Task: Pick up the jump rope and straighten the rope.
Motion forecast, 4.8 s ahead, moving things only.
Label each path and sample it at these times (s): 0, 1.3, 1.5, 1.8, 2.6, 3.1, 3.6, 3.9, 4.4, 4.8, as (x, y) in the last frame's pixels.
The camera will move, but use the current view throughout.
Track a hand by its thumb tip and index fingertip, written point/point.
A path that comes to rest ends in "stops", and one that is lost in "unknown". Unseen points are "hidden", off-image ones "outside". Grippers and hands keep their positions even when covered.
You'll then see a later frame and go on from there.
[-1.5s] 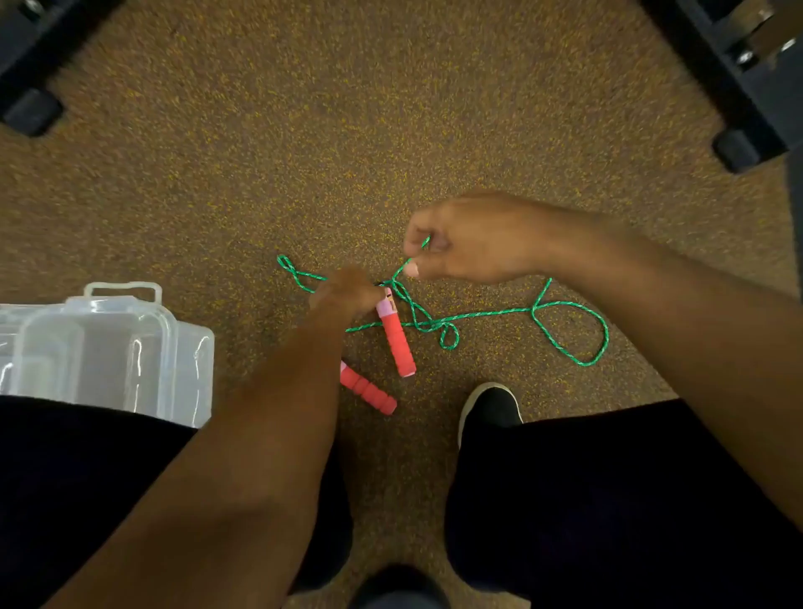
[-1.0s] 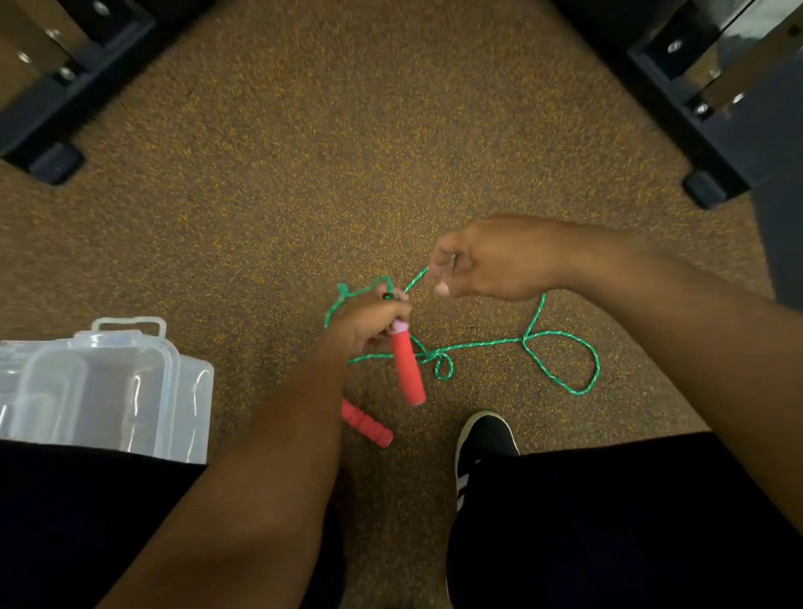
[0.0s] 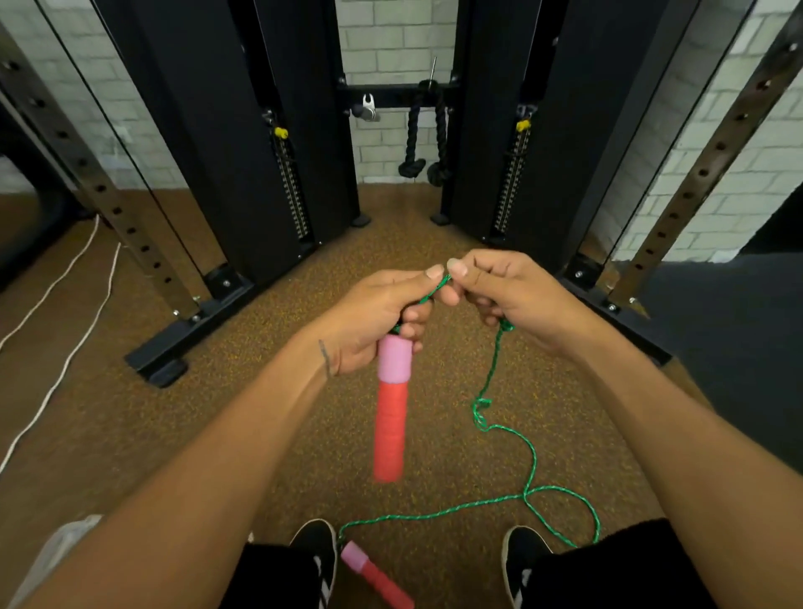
green jump rope with red and pink handles: (482, 404) (476, 218) (488, 226) (528, 336) (461, 238) (491, 238) (496, 410) (476, 227) (474, 394) (488, 370)
left hand: (440, 271)/(449, 303) (321, 210)/(334, 239) (368, 249)/(386, 262) (483, 243)/(489, 265) (357, 252)/(346, 289) (394, 262)/(372, 299) (472, 250)/(466, 284) (373, 293)/(346, 316) (393, 190)/(411, 221) (444, 215)/(463, 221)
right hand: (446, 272)/(453, 302) (618, 210)/(633, 248) (622, 201)/(631, 236) (493, 255)/(492, 292) (632, 188)/(621, 211) (696, 149)/(668, 188) (557, 197)/(558, 227) (661, 131)/(673, 142) (563, 191)/(575, 218) (521, 192)/(530, 218)

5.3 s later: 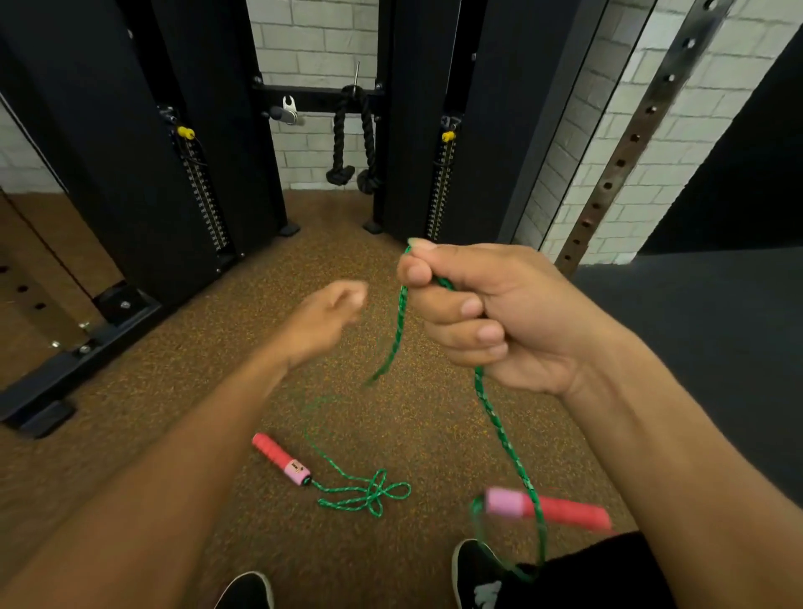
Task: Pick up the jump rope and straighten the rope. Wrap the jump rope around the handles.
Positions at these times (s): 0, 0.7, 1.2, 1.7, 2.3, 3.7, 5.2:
green jump rope with red and pink handles: (389, 364) (371, 400) (423, 398) (375, 358) (372, 306) (379, 349) (365, 332)
left hand: (370, 297)/(378, 304) (371, 240)/(378, 260) (437, 357)/(449, 429) (411, 273)/(446, 303) (333, 224)/(366, 218) (402, 269)/(449, 271) (388, 289)/(421, 295)
right hand: (415, 247)/(428, 278) (419, 228)/(425, 257) (531, 173)/(530, 182) (444, 337)/(436, 319) (386, 340)/(377, 358) (422, 270)/(407, 286) (430, 251)/(421, 274)

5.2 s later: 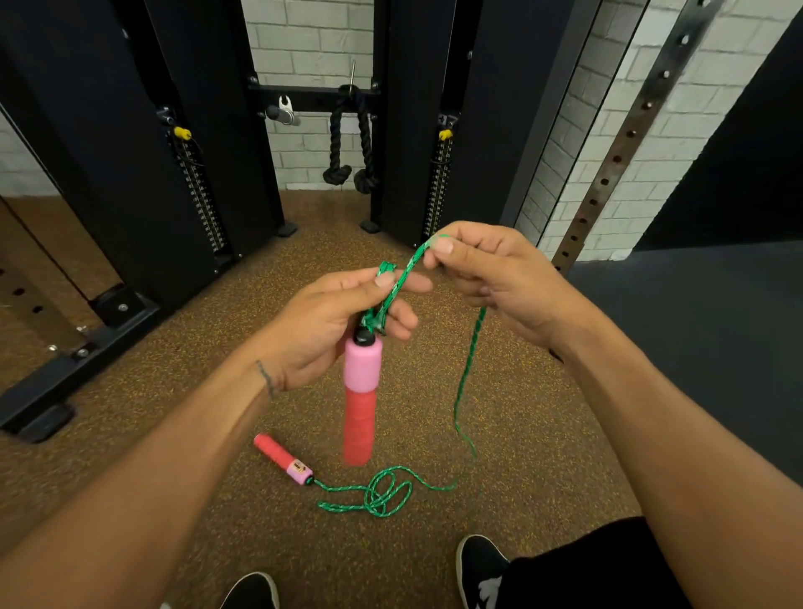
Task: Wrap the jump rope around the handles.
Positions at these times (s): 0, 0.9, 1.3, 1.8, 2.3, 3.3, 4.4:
green jump rope with red and pink handles: (371, 326) (380, 313) (366, 306) (383, 329) (381, 328) (372, 310) (394, 334)
left hand: (393, 283)/(426, 290) (389, 257)/(427, 242) (369, 263)/(383, 249) (395, 299)/(418, 313) (409, 293)/(439, 309) (371, 260)/(398, 262) (406, 295)/(444, 303)
right hand: (435, 245)/(426, 268) (401, 302)/(396, 326) (388, 326)/(387, 349) (403, 289)/(403, 308) (415, 265)/(421, 283) (385, 340)/(385, 363) (414, 268)/(414, 291)

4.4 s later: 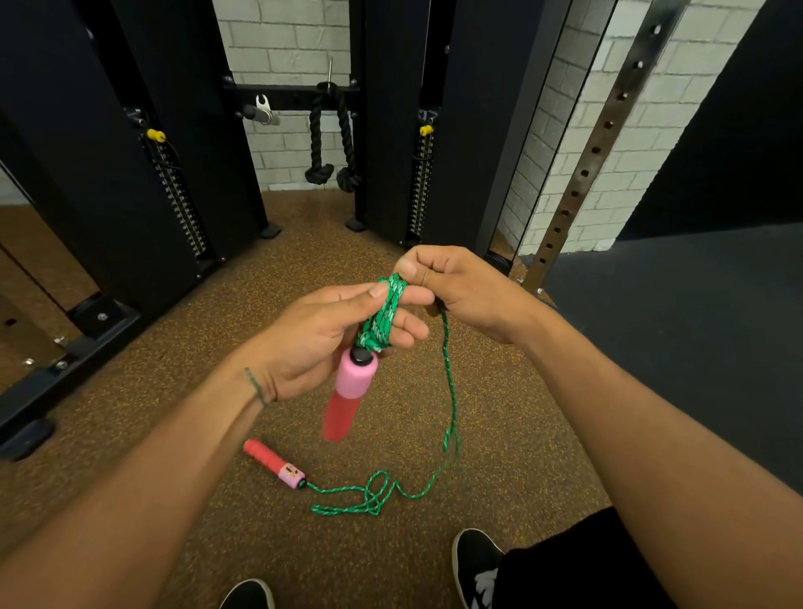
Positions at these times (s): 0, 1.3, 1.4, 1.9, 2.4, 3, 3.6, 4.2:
green jump rope with red and pink handles: (375, 333) (354, 319) (359, 326) (369, 334) (377, 335) (371, 308) (363, 324) (353, 301)
left hand: (385, 293)/(425, 300) (365, 304)/(386, 282) (366, 312)/(389, 296) (388, 308)/(410, 310) (390, 306)/(421, 309) (378, 269)/(405, 263) (375, 291)/(400, 307) (382, 335)/(385, 283)
right hand: (393, 265)/(393, 289) (363, 324)/(371, 336) (366, 308)/(373, 320) (388, 273)/(394, 276) (393, 281)/(388, 300) (388, 312)/(383, 331) (387, 273)/(390, 291) (386, 306)/(386, 327)

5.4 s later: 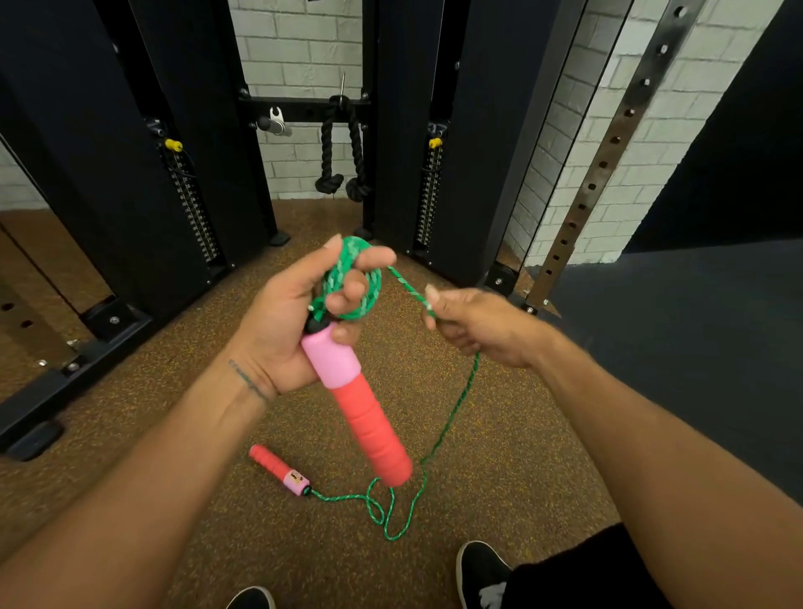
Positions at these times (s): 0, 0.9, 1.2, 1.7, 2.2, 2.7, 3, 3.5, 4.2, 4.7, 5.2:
green jump rope with red and pink handles: (351, 295) (368, 330) (391, 344) (390, 319) (371, 299) (374, 324) (376, 331) (378, 309) (350, 292) (374, 319) (375, 321)
left hand: (343, 242)/(390, 260) (384, 289)/(409, 312) (410, 337)/(432, 328) (401, 304)/(431, 291) (378, 279)/(400, 265) (393, 301)/(411, 315) (395, 297)/(425, 316) (387, 282)/(422, 282) (359, 270)/(377, 258) (395, 304)/(408, 316) (392, 308)/(417, 310)
right hand: (423, 294)/(429, 328) (403, 283)/(401, 303) (416, 263)/(422, 285) (399, 305)/(379, 312) (376, 350)/(372, 370) (401, 284)/(402, 307) (413, 260)/(412, 282) (399, 291)/(383, 303) (365, 333)/(367, 358) (395, 284)/(395, 294) (403, 275)/(402, 282)

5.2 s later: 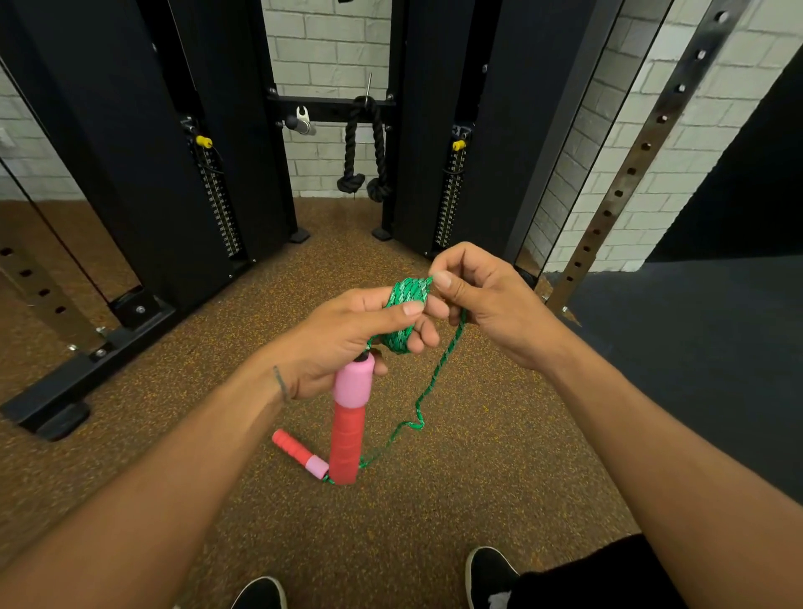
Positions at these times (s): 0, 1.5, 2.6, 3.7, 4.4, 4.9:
green jump rope with red and pink handles: (403, 321) (393, 308) (379, 283) (403, 329) (412, 336) (406, 315)
left hand: (422, 309)/(445, 312) (411, 292)/(422, 300) (378, 255)/(406, 242) (414, 342)/(438, 326) (422, 320)/(458, 320) (412, 294)/(447, 294)
right hand: (431, 277)/(430, 284) (411, 311)/(415, 315) (390, 322)/(377, 333) (420, 295)/(423, 297) (436, 271)/(419, 298) (415, 295)/(392, 299)

